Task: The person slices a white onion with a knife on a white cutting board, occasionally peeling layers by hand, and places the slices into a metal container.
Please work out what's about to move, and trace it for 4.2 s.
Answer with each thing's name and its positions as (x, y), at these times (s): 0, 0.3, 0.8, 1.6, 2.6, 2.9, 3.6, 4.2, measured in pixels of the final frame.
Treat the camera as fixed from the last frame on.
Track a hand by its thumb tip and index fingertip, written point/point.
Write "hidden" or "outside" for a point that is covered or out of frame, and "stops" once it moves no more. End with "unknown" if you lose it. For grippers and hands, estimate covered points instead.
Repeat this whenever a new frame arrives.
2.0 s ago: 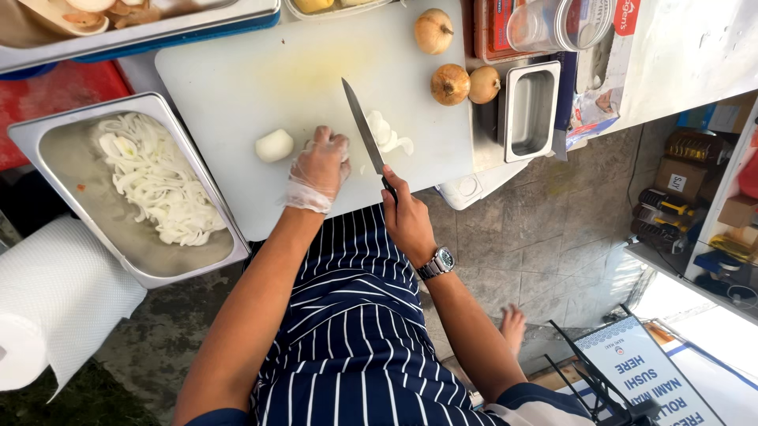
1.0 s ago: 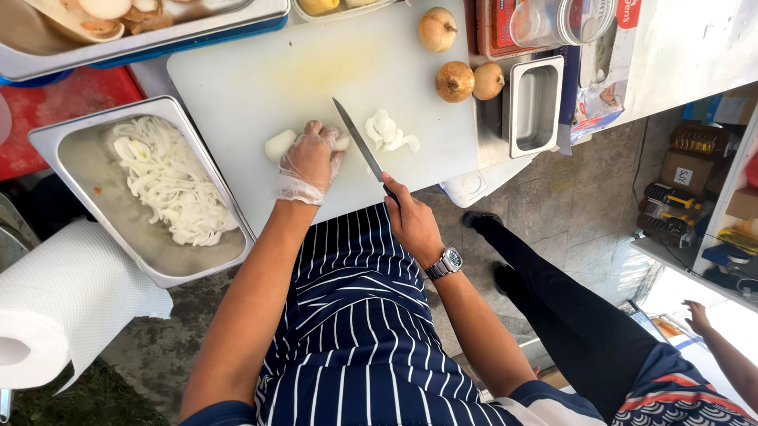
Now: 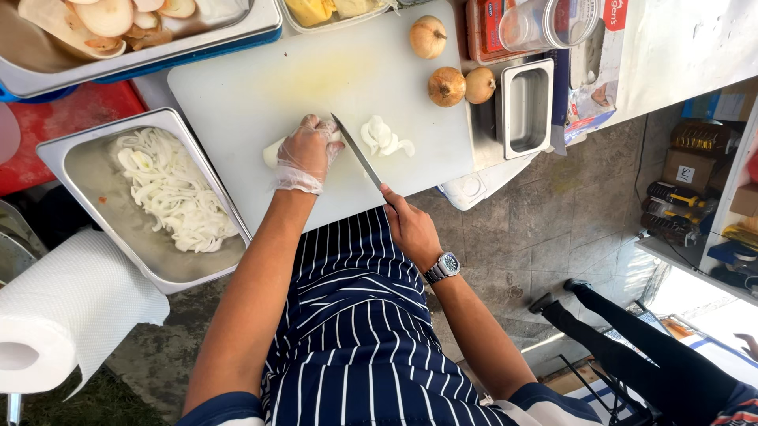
black-handled kitchen knife: (365, 163) (364, 166) (369, 163) (364, 164) (337, 132) (331, 127) stops
left hand: (339, 150)/(333, 127) (332, 155)/(331, 138) (337, 152)/(326, 135) (343, 143)/(321, 126) (333, 140)/(328, 142) stops
right hand: (386, 207)/(384, 183) (387, 206)/(383, 182) (389, 206)/(388, 181) (386, 211)/(383, 185) (354, 180)/(351, 150) (348, 177)/(346, 149) (351, 181)/(350, 150) (357, 179)/(354, 146)

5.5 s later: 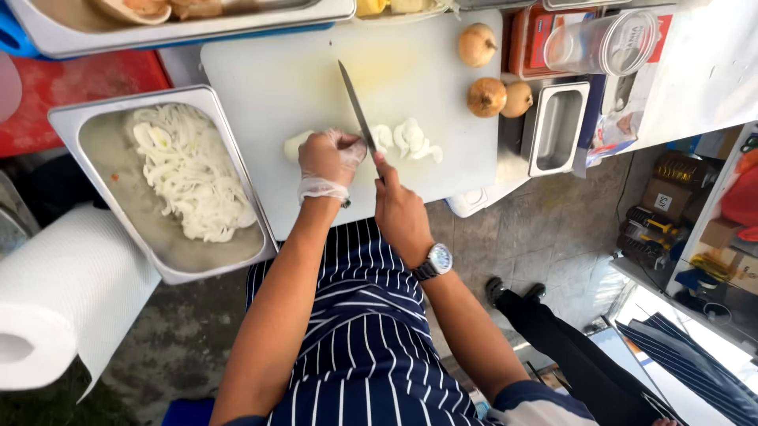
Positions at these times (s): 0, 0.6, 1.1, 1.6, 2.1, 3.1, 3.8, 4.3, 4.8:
black-handled kitchen knife: (362, 122) (361, 127) (363, 129) (359, 125) (359, 134) (357, 127) (354, 128) (358, 140) (353, 135)
left hand: (365, 140)/(357, 143) (360, 142)/(355, 144) (350, 149)/(345, 144) (354, 147)/(352, 144) (353, 146)/(344, 141) (343, 144)/(340, 141) (360, 151)/(352, 144) (341, 146)/(339, 141) (349, 151)/(342, 140)
right hand: (378, 183)/(381, 152) (376, 192)/(380, 159) (378, 194)/(382, 160) (370, 186)/(374, 161) (374, 190)/(376, 159) (369, 189)/(372, 159) (370, 186)/(370, 154) (376, 199)/(377, 164) (369, 192)/(373, 163)

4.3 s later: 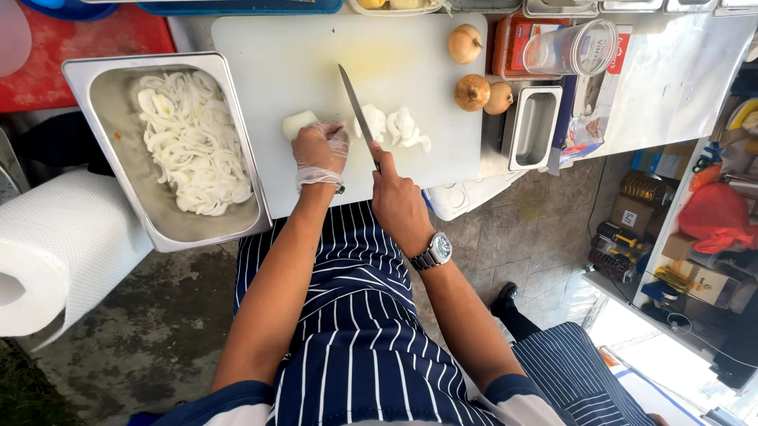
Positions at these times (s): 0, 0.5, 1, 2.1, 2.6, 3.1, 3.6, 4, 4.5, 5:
black-handled kitchen knife: (361, 120) (356, 116) (405, 160) (391, 156) (387, 181) (271, 213) (423, 119) (414, 118) (410, 161) (375, 180)
small pile of thin onion slices: (393, 127) (393, 127) (393, 127) (391, 129) (373, 137) (167, 151) hidden hidden hidden hidden
left hand: (343, 129)/(341, 125) (351, 132)/(345, 123) (371, 140)/(416, 137) (417, 132)/(402, 87) (391, 123)/(388, 119) (181, 111)/(159, 93) (230, 116)/(236, 88) (340, 132)/(338, 98) (340, 173)/(334, 135) (325, 180)/(320, 144)
right hand: (375, 177)/(377, 143) (368, 173)/(373, 144) (414, 202)/(434, 198) (401, 186)/(402, 163) (410, 213)/(406, 187) (329, 242)/(310, 212) (449, 161)/(448, 139) (457, 147)/(445, 128) (436, 199)/(433, 180) (404, 218)/(397, 197)

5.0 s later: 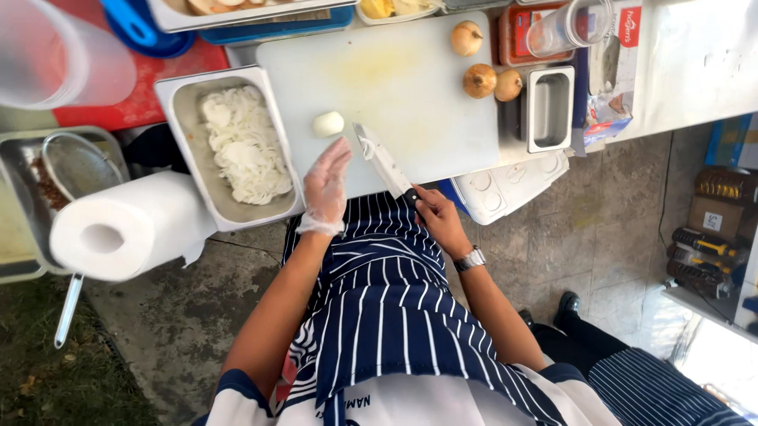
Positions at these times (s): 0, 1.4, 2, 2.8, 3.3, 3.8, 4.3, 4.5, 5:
black-handled kitchen knife: (390, 170) (417, 144) (407, 141) (400, 119) (401, 120) (396, 112) (394, 124) (392, 117) (387, 118)
peeled white onion half: (328, 123) (386, 132) (390, 132) (393, 119) (393, 118) (392, 122) (387, 120) stops
left hand: (346, 169)/(340, 138) (382, 149)/(376, 130) (383, 142)/(384, 141) (382, 150)/(389, 142) stops
right hand: (417, 202)/(411, 185) (433, 193)/(433, 163) (421, 186)/(423, 162) (414, 167)/(415, 147) (411, 170)/(412, 146) (412, 163)/(414, 141) (407, 171)/(407, 149) (412, 169)/(411, 149) (398, 161)/(399, 142)

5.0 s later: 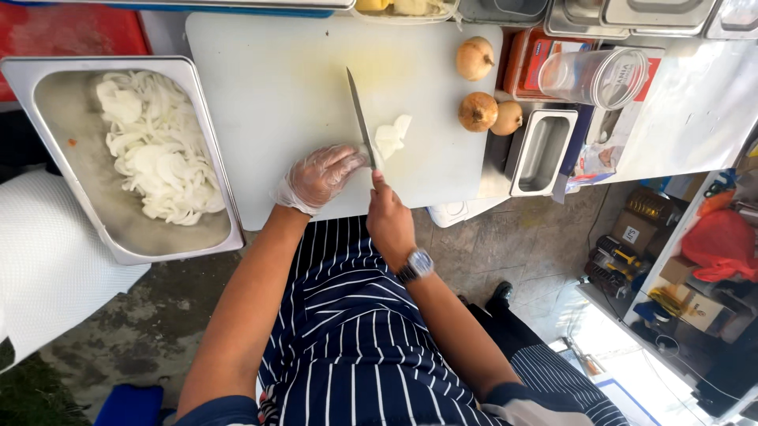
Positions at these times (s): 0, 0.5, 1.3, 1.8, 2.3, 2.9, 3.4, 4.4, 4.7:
black-handled kitchen knife: (365, 131) (359, 128) (369, 136) (372, 135) (368, 137) (382, 141) (360, 147) (353, 144) (348, 144)
peeled white onion half: (362, 155) (358, 155) (347, 155) (353, 157) (359, 158) (369, 154) (350, 161) stops
left hand: (351, 166)/(361, 158) (356, 165)/(351, 158) (355, 168)/(353, 146) (359, 169)/(350, 143) (361, 175)/(353, 148) (375, 169)/(364, 143) (349, 167)/(336, 161) (348, 162)/(342, 162) (349, 163)/(342, 164)
right hand: (371, 188)/(376, 165) (367, 189)/(372, 167) (379, 194)/(382, 173) (381, 192)/(385, 173) (377, 193)/(383, 176) (392, 196)/(396, 180) (376, 205)/(378, 184) (368, 204)/(370, 179) (364, 201)/(364, 177)

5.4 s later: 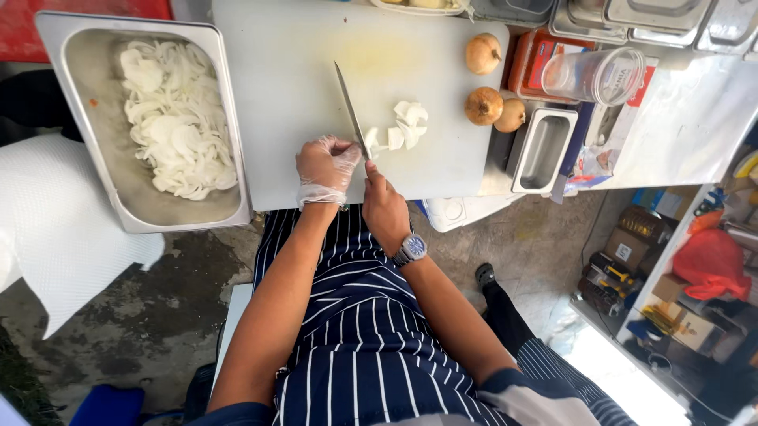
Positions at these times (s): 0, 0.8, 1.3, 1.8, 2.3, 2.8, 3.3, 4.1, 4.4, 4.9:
black-handled kitchen knife: (356, 127) (352, 125) (358, 134) (359, 134) (364, 132) (411, 152) (468, 207) (406, 151) (398, 145) (260, 174)
small pile of onion slices and chunks: (403, 127) (403, 127) (403, 127) (403, 127) (403, 127) (403, 127) (403, 127) (388, 129) (384, 124) (168, 106)
left hand: (357, 147)/(350, 147) (353, 146)/(350, 145) (354, 148)/(350, 148) (351, 148)/(349, 146) (343, 148)/(342, 139) (362, 162)/(355, 125) (367, 153)/(406, 122) (440, 147)/(422, 92) (421, 128)/(405, 130) (197, 56)/(184, 84)
right hand: (367, 183)/(371, 160) (363, 181)/(365, 158) (373, 193)/(376, 164) (375, 195)/(377, 168) (377, 187)/(380, 165) (424, 208)/(443, 200) (488, 259)/(504, 224) (423, 192)/(424, 167) (418, 191)/(418, 169) (313, 205)/(296, 179)

